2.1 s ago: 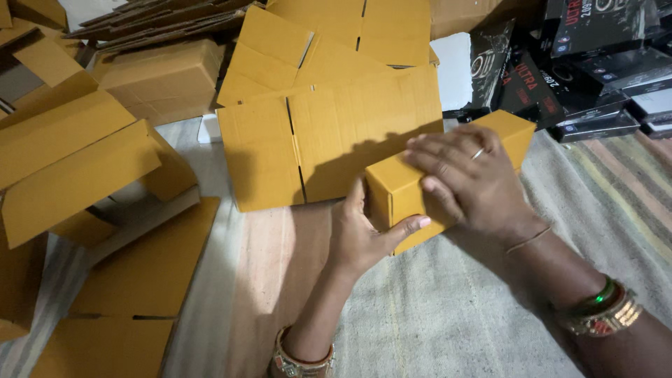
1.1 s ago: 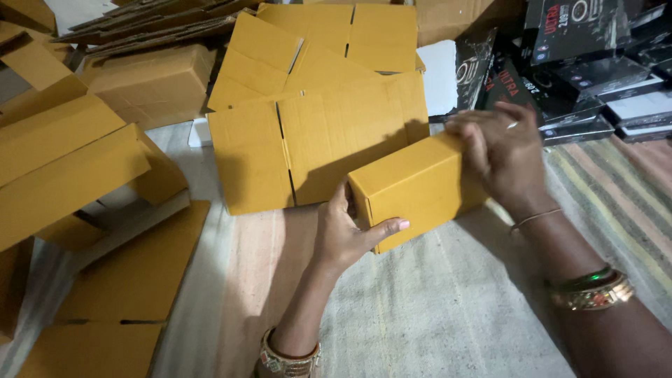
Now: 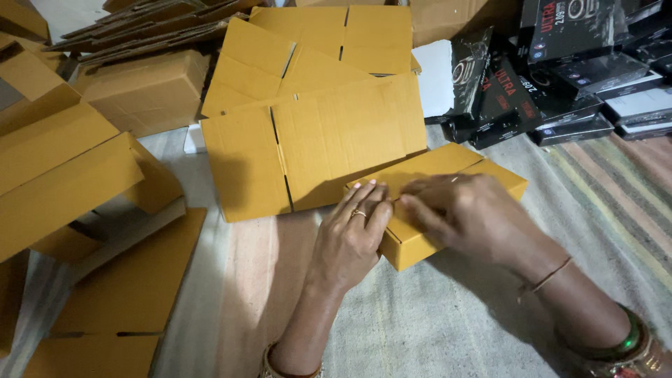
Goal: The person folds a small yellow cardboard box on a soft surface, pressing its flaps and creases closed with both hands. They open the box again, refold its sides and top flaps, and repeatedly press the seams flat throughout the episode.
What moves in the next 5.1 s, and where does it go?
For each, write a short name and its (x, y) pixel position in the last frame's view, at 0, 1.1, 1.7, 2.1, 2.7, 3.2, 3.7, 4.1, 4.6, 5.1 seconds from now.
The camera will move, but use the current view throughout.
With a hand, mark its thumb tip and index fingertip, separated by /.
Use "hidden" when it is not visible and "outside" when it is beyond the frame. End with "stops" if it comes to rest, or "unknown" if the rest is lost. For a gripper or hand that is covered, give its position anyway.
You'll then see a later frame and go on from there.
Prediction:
small yellow cardboard box: (436, 202) (432, 204) (430, 202) (427, 207) (422, 214) (426, 216) (422, 185) (411, 189) stops
left hand: (376, 211)/(384, 204) (371, 209)/(382, 202) (376, 243)/(380, 193) (473, 297)/(385, 203) (513, 219)/(447, 144) (466, 251)/(398, 172) (385, 201)/(358, 179) (385, 207)/(364, 185) (377, 201)/(359, 178) (375, 203)/(355, 177)
right hand: (412, 206)/(413, 205) (456, 168)/(456, 154) (462, 150)/(451, 143) (457, 157)/(446, 144) (461, 157)/(444, 152) (459, 156)/(447, 152) (480, 128)/(459, 113) (430, 155)/(429, 114) (436, 147)/(429, 115) (386, 205)/(361, 169)

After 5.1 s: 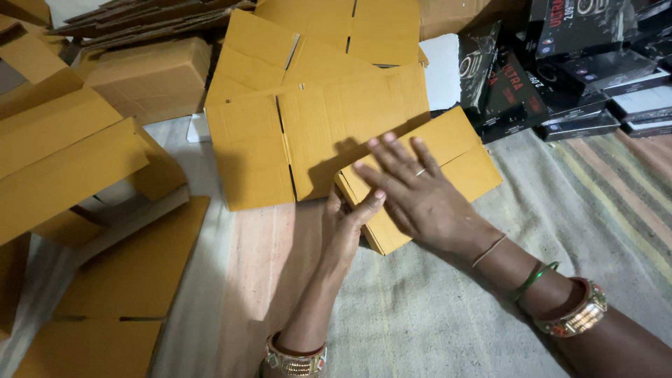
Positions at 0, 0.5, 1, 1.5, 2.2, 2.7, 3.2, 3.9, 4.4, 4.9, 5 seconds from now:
small yellow cardboard box: (418, 180) (419, 179) (449, 188) (441, 200) (441, 200) (435, 191) (418, 182) hidden hidden hidden hidden
yellow cardboard box with creased flaps: (318, 138) (318, 138) (318, 138) (318, 138) (318, 138) (318, 138) (318, 138) (318, 138) (331, 149) (397, 175) (403, 175)
left hand: (381, 193)/(361, 168) (386, 193)/(365, 170) (417, 222)/(410, 191) (407, 230)/(417, 197) (405, 229)/(411, 193) (400, 205)/(388, 185) (380, 194)/(369, 182) (265, 171)/(227, 160) (259, 173)/(260, 172) (322, 197)/(282, 148) (313, 196)/(274, 143)
right hand: (391, 195)/(368, 159) (474, 123)/(474, 94) (426, 189)/(420, 190) (479, 124)/(469, 147) (481, 124)/(468, 133) (426, 158)/(430, 114) (471, 130)/(469, 101) (451, 141)/(453, 125) (442, 154)/(441, 149) (538, 104)/(501, 104) (558, 97)/(517, 106)

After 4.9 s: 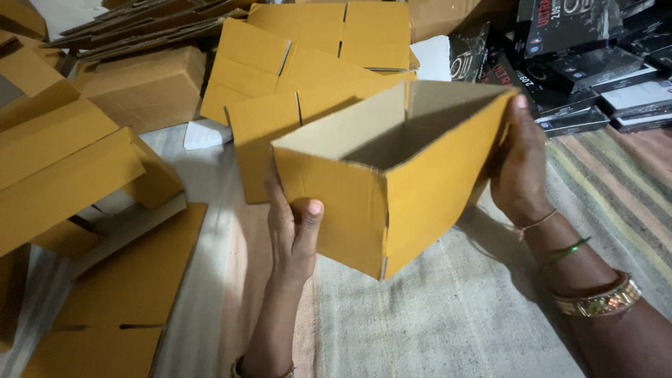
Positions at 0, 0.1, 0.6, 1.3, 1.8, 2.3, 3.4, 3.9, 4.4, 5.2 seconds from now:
yellow cardboard box with creased flaps: (391, 176) (396, 177) (410, 184) (412, 185) (409, 183) (415, 188) (410, 196) stops
left hand: (315, 200)/(276, 154) (307, 200)/(268, 149) (301, 192)/(275, 155) (387, 264)/(356, 175) (386, 240)/(390, 206) (382, 251)/(385, 228) (341, 206)/(324, 188) (343, 208)/(318, 170) (348, 204)/(348, 198) (448, 196)/(393, 143)
right hand: (525, 103)/(491, 104) (545, 96)/(506, 106) (529, 119)/(490, 126) (495, 138)/(495, 139) (489, 137)/(502, 144) (512, 141)/(476, 146) (466, 143)/(465, 103) (467, 148)/(453, 108) (460, 155)/(461, 143) (454, 169)/(446, 135)

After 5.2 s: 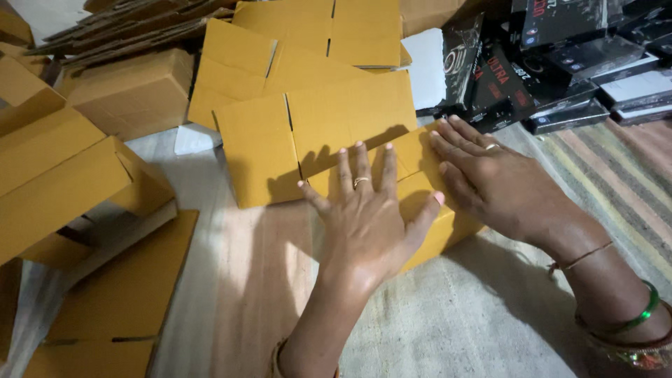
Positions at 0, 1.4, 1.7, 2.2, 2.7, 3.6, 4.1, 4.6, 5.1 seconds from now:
yellow cardboard box with creased flaps: (401, 200) (403, 201) (402, 200) (408, 178) (421, 172) (421, 203) (420, 208) stops
left hand: (440, 201)/(383, 145) (384, 187)/(333, 156) (345, 193)/(309, 185) (343, 186)/(330, 160) (374, 235)/(371, 191) (360, 218)/(367, 240) (361, 217)/(335, 206) (368, 218)/(346, 199) (366, 217)/(353, 227)
right hand: (446, 171)/(437, 135) (442, 158)/(430, 127) (449, 145)/(456, 118) (470, 136)/(458, 113) (490, 174)/(466, 128) (489, 152)/(494, 168) (468, 173)/(460, 123) (459, 178)/(449, 150) (447, 160)/(449, 154)

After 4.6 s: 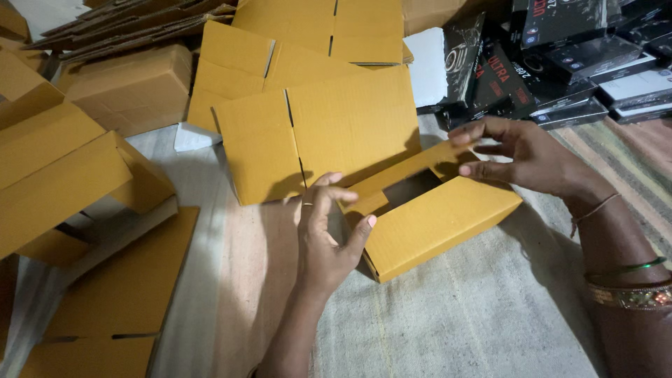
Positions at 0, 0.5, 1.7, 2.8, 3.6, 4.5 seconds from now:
left hand: (372, 214)/(350, 196) (370, 213)/(356, 223) (438, 173)/(404, 140) (452, 220)/(376, 168) (410, 198)/(364, 169) (399, 200)/(327, 175)
right hand: (463, 174)/(452, 147) (450, 157)/(451, 151) (445, 149)/(441, 131) (400, 197)/(385, 157) (449, 147)/(467, 160) (442, 148)/(456, 164)

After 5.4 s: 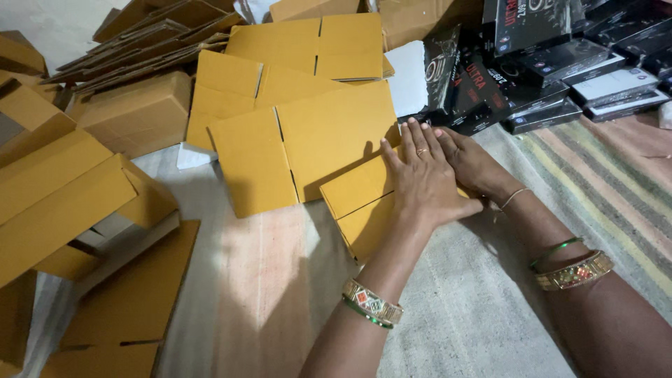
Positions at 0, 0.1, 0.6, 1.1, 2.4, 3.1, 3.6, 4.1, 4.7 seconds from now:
yellow cardboard box with creased flaps: (401, 195) (401, 196) (400, 196) (401, 196) (394, 191) (395, 193) (396, 194) (423, 188) (437, 204)
left hand: (478, 210)/(430, 126) (479, 210)/(430, 127) (473, 201)/(402, 141) (380, 204)/(318, 177) (353, 204)/(353, 194) (355, 205)/(354, 199) (358, 206)/(353, 196) (404, 243)/(369, 201) (392, 250)/(378, 207)
right hand: (427, 125)/(418, 120) (426, 127)/(418, 119) (426, 133)/(421, 133) (429, 132)/(424, 133) (355, 197)/(335, 169) (374, 184)/(358, 155) (401, 150)/(393, 126) (384, 199)/(384, 196) (433, 139)/(438, 160)

